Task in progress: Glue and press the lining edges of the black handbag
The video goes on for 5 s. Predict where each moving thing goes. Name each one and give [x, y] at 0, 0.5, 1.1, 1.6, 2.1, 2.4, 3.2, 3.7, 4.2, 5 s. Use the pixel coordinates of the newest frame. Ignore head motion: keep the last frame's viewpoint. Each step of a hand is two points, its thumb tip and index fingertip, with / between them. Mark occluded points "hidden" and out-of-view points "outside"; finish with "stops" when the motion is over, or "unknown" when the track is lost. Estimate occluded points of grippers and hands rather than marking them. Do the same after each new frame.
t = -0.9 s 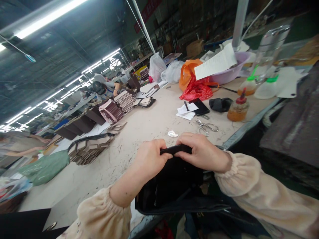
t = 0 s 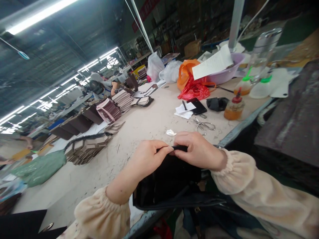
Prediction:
black handbag: [168, 179] [169, 179] [170, 180] [171, 181] [170, 181] [168, 181] [168, 183] stops
left hand: [170, 148]/[171, 156] [168, 156]/[165, 156] [167, 157]/[162, 155] [170, 149]/[163, 161] [171, 155]/[166, 159] [171, 155]/[170, 158] [166, 157]/[166, 152] [148, 170]/[138, 169] [139, 168]/[139, 168] [139, 172]/[141, 177]
right hand: [175, 150]/[179, 153] [185, 149]/[180, 136] [182, 175]/[178, 172] [176, 150]/[179, 150] [177, 150]/[176, 149] [173, 150]/[173, 153] [175, 154]/[170, 150] [174, 153]/[174, 152] [174, 154]/[175, 152] [175, 154]/[176, 153]

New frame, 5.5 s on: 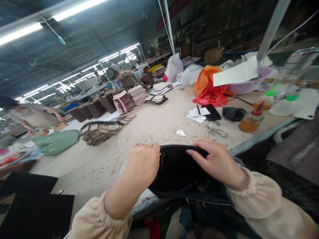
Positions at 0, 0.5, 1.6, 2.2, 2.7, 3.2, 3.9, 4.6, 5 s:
black handbag: [180, 174] [184, 176] [185, 177] [186, 179] [186, 179] [186, 178] [176, 174] [177, 170] [178, 170]
left hand: [159, 153]/[156, 157] [169, 167]/[167, 173] [175, 152]/[175, 158] [181, 160]/[182, 168] [177, 158]/[176, 165] [179, 161]/[181, 168] [167, 148]/[167, 154] [168, 146]/[168, 150] [167, 145]/[167, 150]
right hand: [190, 151]/[191, 151] [189, 149]/[190, 150] [188, 149]/[190, 151] [189, 150]/[189, 152] [192, 151]/[187, 147] [193, 147]/[187, 146] [187, 145]/[182, 142] stops

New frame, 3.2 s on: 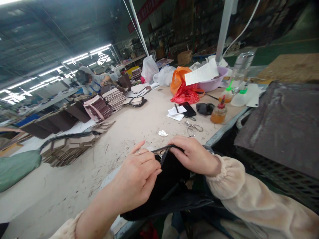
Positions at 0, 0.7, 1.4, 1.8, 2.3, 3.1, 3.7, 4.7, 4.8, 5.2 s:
black handbag: [166, 185] [156, 182] [158, 177] [159, 176] [158, 179] stops
left hand: [157, 168]/[160, 175] [145, 155]/[146, 161] [146, 152]/[147, 156] [145, 152]/[146, 156] [145, 152]/[146, 157] [145, 152]/[146, 159] [137, 159]/[136, 169] [135, 154]/[131, 167] [135, 154]/[132, 166] [135, 157]/[135, 167]
right hand: [171, 149]/[165, 149] [164, 147]/[160, 145] [165, 147]/[162, 145] [165, 147]/[162, 146] [163, 149]/[165, 150] [151, 152]/[157, 151] [153, 150]/[162, 152] [153, 149]/[163, 153] [153, 149]/[163, 152] [150, 158]/[157, 149]

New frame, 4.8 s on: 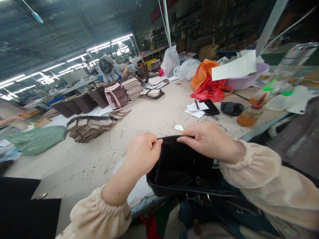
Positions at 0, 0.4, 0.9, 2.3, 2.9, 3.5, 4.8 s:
black handbag: [182, 169] [183, 171] [181, 172] [192, 177] [190, 176] [188, 176] [193, 177]
left hand: [160, 140]/[155, 152] [160, 143]/[158, 153] [160, 149]/[155, 157] [169, 135]/[164, 142] [169, 133]/[166, 139] [166, 137]/[164, 143] [166, 132]/[164, 136]
right hand: [179, 138]/[188, 143] [176, 146]/[182, 139] [169, 139]/[176, 142] [184, 139]/[196, 147] [179, 141]/[194, 145] [174, 135]/[181, 139] [181, 134]/[186, 139]

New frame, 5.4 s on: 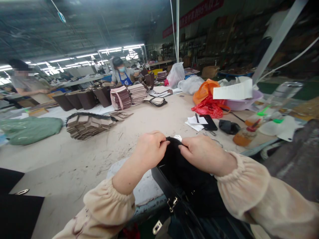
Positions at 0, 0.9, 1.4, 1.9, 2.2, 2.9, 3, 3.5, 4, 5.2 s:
left hand: [168, 142]/[164, 146] [166, 140]/[163, 144] [165, 139]/[163, 144] [166, 140]/[165, 144] [165, 145]/[165, 142] [151, 155]/[156, 137] [148, 153]/[153, 136] [159, 148]/[159, 143] [160, 148]/[161, 144] [162, 141]/[163, 144]
right hand: [181, 145]/[186, 152] [173, 146]/[182, 151] [171, 142]/[180, 147] [173, 139]/[180, 145] [174, 138]/[180, 143] [175, 138]/[177, 144] [174, 140]/[176, 144] [175, 139]/[177, 144] [176, 139]/[178, 146] [173, 141]/[176, 141]

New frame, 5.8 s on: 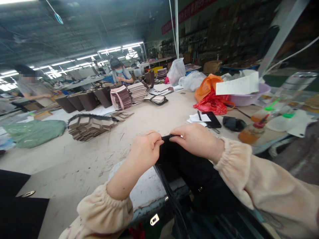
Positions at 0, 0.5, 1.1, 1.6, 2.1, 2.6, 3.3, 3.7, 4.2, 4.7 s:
left hand: [161, 141]/[163, 144] [159, 141]/[161, 145] [161, 140]/[163, 143] [161, 139]/[162, 142] [160, 138]/[162, 142] [161, 138]/[163, 142] [161, 139]/[163, 143] [161, 138]/[162, 143] [161, 139]/[162, 142] [159, 145]/[156, 137]
right hand: [171, 138]/[174, 139] [170, 138]/[174, 140] [171, 136]/[176, 140] [171, 146]/[171, 139] [166, 139]/[174, 141] [169, 138]/[174, 140] [169, 138]/[174, 140] [168, 137]/[173, 140] stops

